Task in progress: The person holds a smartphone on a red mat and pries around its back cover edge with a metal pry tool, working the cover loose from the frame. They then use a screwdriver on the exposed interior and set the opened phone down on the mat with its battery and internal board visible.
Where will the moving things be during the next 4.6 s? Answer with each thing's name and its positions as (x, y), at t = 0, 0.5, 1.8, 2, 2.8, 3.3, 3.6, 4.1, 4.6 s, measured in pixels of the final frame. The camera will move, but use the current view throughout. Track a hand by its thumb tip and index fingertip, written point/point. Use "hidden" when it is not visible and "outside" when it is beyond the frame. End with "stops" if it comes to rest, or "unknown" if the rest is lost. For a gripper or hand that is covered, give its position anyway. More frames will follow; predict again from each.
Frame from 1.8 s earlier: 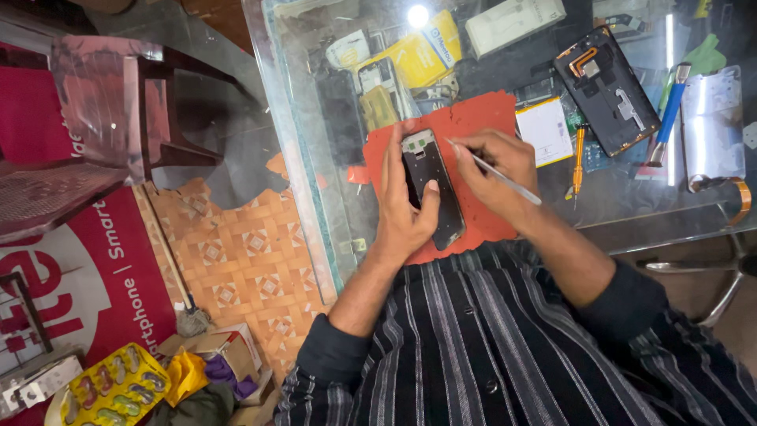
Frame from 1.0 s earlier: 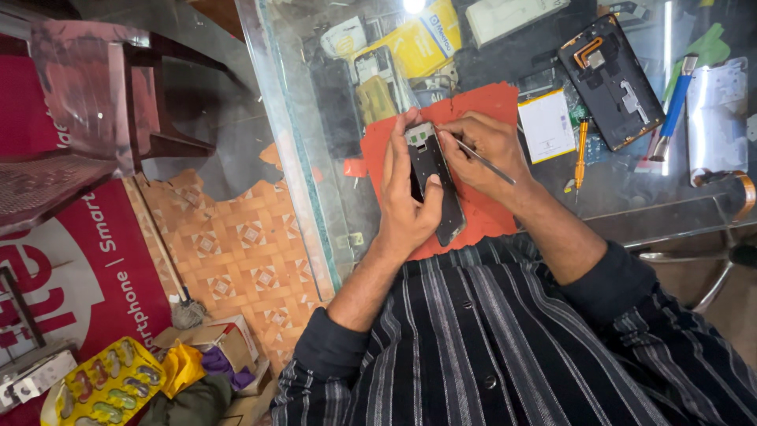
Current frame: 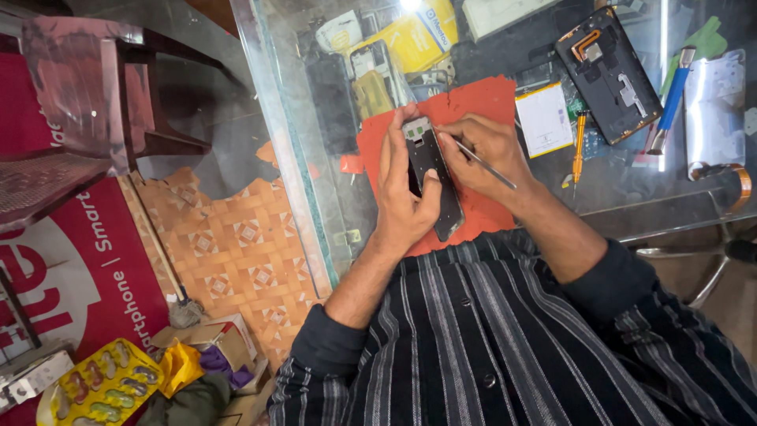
black opened smartphone frame: (432, 178) (426, 177) (420, 188) (421, 187) (426, 186) stops
metal tweezers pry tool: (477, 159) (481, 173) (478, 145) (483, 138) (488, 120) (489, 114) (487, 115) (481, 121) (479, 143)
left hand: (430, 169)/(397, 112) (423, 167)/(390, 113) (415, 180)/(385, 126) (418, 181)/(387, 126) (423, 177)/(391, 121) (424, 176)/(391, 120) stops
right hand: (442, 138)/(442, 130) (446, 151)/(443, 142) (445, 145)/(444, 135) (446, 138)/(447, 132) (449, 126)/(450, 119) (448, 121)/(451, 123) (448, 122)/(457, 141) (448, 129)/(452, 133) (447, 144)/(449, 142)

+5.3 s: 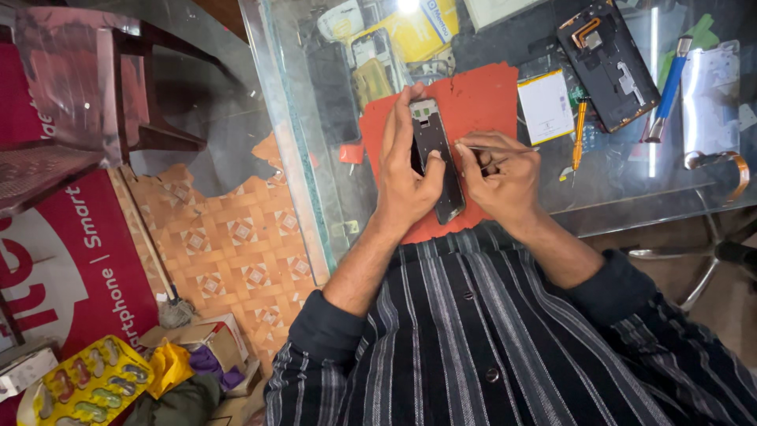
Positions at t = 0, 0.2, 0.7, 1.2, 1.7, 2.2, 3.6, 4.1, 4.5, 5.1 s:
black opened smartphone frame: (436, 161) (434, 162) (435, 168) (434, 171) (432, 172) (426, 169) (417, 181) (422, 181) (423, 180) (420, 174)
metal tweezers pry tool: (494, 148) (494, 143) (495, 144) (495, 146) (488, 156) (484, 171) (483, 170) (481, 172) (473, 188) (476, 205)
left hand: (431, 152)/(406, 88) (428, 154)/(402, 90) (428, 160)/(402, 97) (429, 163)/(402, 102) (427, 164)/(400, 103) (422, 161)/(394, 102) (414, 173)/(381, 115) (417, 173)/(386, 116) (419, 172)/(388, 116) (415, 163)/(386, 105)
right hand: (463, 146)/(466, 149) (462, 142)/(471, 161) (462, 142)/(474, 161) (460, 143)/(476, 169) (457, 151)/(460, 156) (456, 166)/(455, 163) (455, 157)/(455, 154) (455, 156)/(457, 154) (452, 172)/(453, 165) (454, 190)/(457, 185)

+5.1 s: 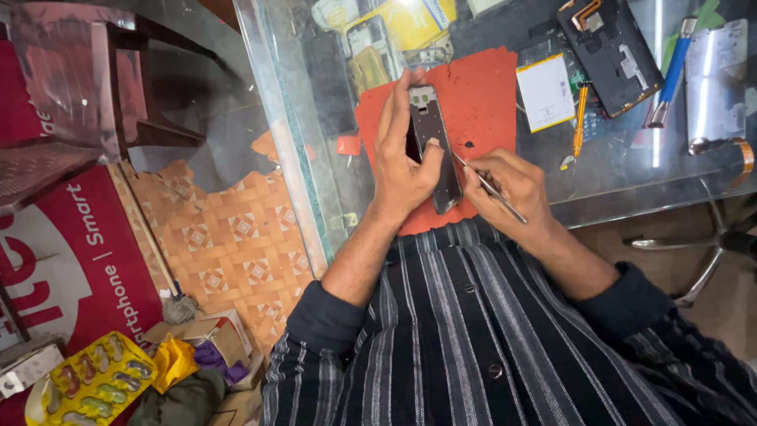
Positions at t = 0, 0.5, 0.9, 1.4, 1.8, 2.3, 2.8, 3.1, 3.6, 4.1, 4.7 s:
black opened smartphone frame: (434, 149) (430, 151) (431, 152) (431, 153) (429, 151) (427, 153) (432, 153) (432, 152) (436, 150) (434, 144) (424, 135)
metal tweezers pry tool: (490, 188) (492, 177) (493, 178) (491, 186) (496, 193) (499, 150) (488, 126) (488, 126) (487, 136) (488, 164) (483, 178)
left hand: (429, 138)/(404, 70) (425, 141)/(399, 77) (425, 143)/(400, 76) (426, 144)/(400, 79) (424, 142)/(398, 77) (422, 145)/(395, 76) (426, 146)/(401, 79) (428, 144)/(401, 78) (429, 142)/(405, 76) (427, 135)/(403, 67) (417, 126)/(392, 58)
right hand: (468, 172)/(471, 166) (468, 157)/(470, 152) (469, 160)/(472, 156) (468, 168)/(471, 161) (473, 173)/(474, 168) (473, 131)/(474, 132) (465, 108)/(465, 108) (465, 109)/(466, 107) (465, 118)/(467, 117) (468, 147)/(471, 144) (463, 161)/(465, 158)

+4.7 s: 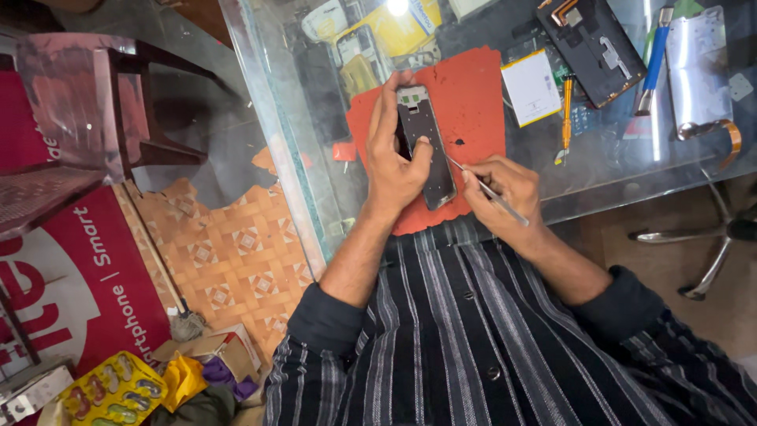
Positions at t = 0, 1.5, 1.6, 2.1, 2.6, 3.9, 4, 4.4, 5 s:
black opened smartphone frame: (426, 148) (422, 127) (422, 127) (423, 122) (407, 121) (416, 141) (417, 145) (422, 144) (423, 140)
metal tweezers pry tool: (487, 189) (484, 166) (484, 170) (491, 166) (510, 211) (501, 118) (495, 111) (499, 97) (494, 129)
left hand: (419, 139)/(392, 73) (416, 121)/(389, 49) (416, 120)/(389, 49) (417, 114)/(390, 40) (403, 112)/(348, 31) (408, 130)/(369, 52) (410, 134)/(373, 58) (415, 137)/(377, 54) (418, 128)/(377, 46)
right hand: (466, 173)/(468, 170) (463, 149)/(465, 146) (464, 152)/(466, 149) (466, 147)/(467, 146) (479, 192)/(483, 187) (461, 112)/(462, 103) (462, 110)/(464, 103) (459, 111)/(462, 103) (462, 135)/(480, 156)

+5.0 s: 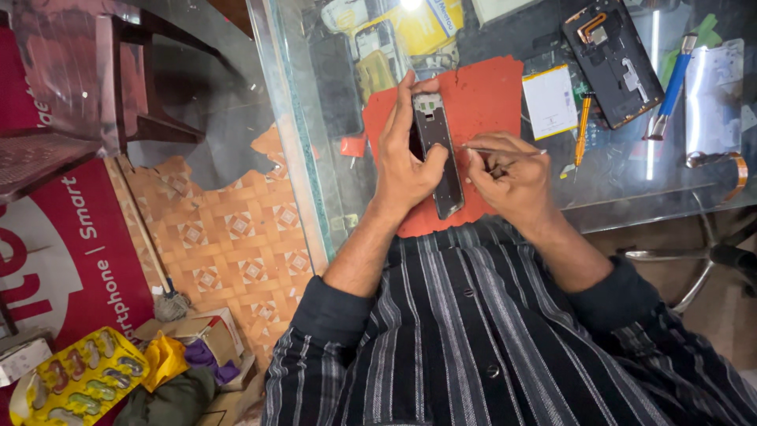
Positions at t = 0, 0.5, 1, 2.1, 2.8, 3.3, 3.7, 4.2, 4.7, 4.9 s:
metal tweezers pry tool: (502, 150) (498, 161) (505, 156) (506, 165) (501, 173) (501, 186) (504, 201) (532, 172) (511, 194) (510, 202)
left hand: (433, 143)/(406, 68) (429, 134)/(403, 63) (430, 134)/(404, 60) (435, 139)/(410, 61) (432, 136)/(408, 62) (431, 136)/(407, 60) (428, 135)/(402, 61) stops
right hand: (472, 153)/(487, 173) (472, 161)/(482, 175) (474, 157)/(480, 178) (478, 162)/(482, 173) (476, 168)/(478, 158) (476, 178)/(475, 169) (480, 193)/(477, 185) (494, 166)/(493, 155) (484, 184)/(488, 170) (483, 183)/(483, 179)

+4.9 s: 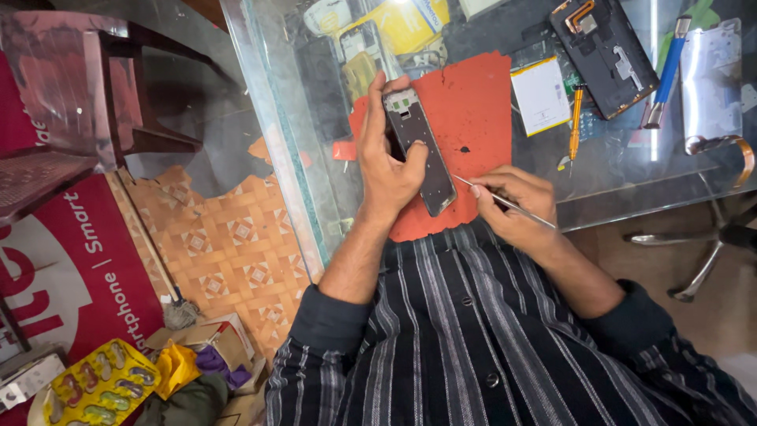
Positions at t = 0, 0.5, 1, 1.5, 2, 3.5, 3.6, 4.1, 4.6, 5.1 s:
black opened smartphone frame: (420, 151) (423, 149) (425, 145) (425, 143) (424, 137) (424, 140) (426, 140) (427, 139) (426, 140) (427, 131)
metal tweezers pry tool: (504, 201) (505, 202) (505, 208) (504, 208) (492, 203) (502, 212) (502, 214) (511, 216) (501, 220) (509, 203)
left hand: (414, 140)/(378, 73) (417, 137)/(380, 68) (419, 133)/(383, 63) (417, 132)/(384, 62) (416, 124)/(382, 54) (418, 129)/(384, 63) (418, 129)/(383, 57) (422, 129)/(385, 56) (420, 130)/(385, 58) (421, 118)/(388, 52)
right hand: (476, 184)/(476, 179) (478, 185)/(480, 182) (482, 193)/(482, 185) (479, 192)/(479, 183) (474, 187)/(474, 172) (479, 193)/(480, 183) (480, 196)/(481, 186) (487, 196)/(488, 190) (478, 202)/(479, 189) (488, 185)/(485, 170)

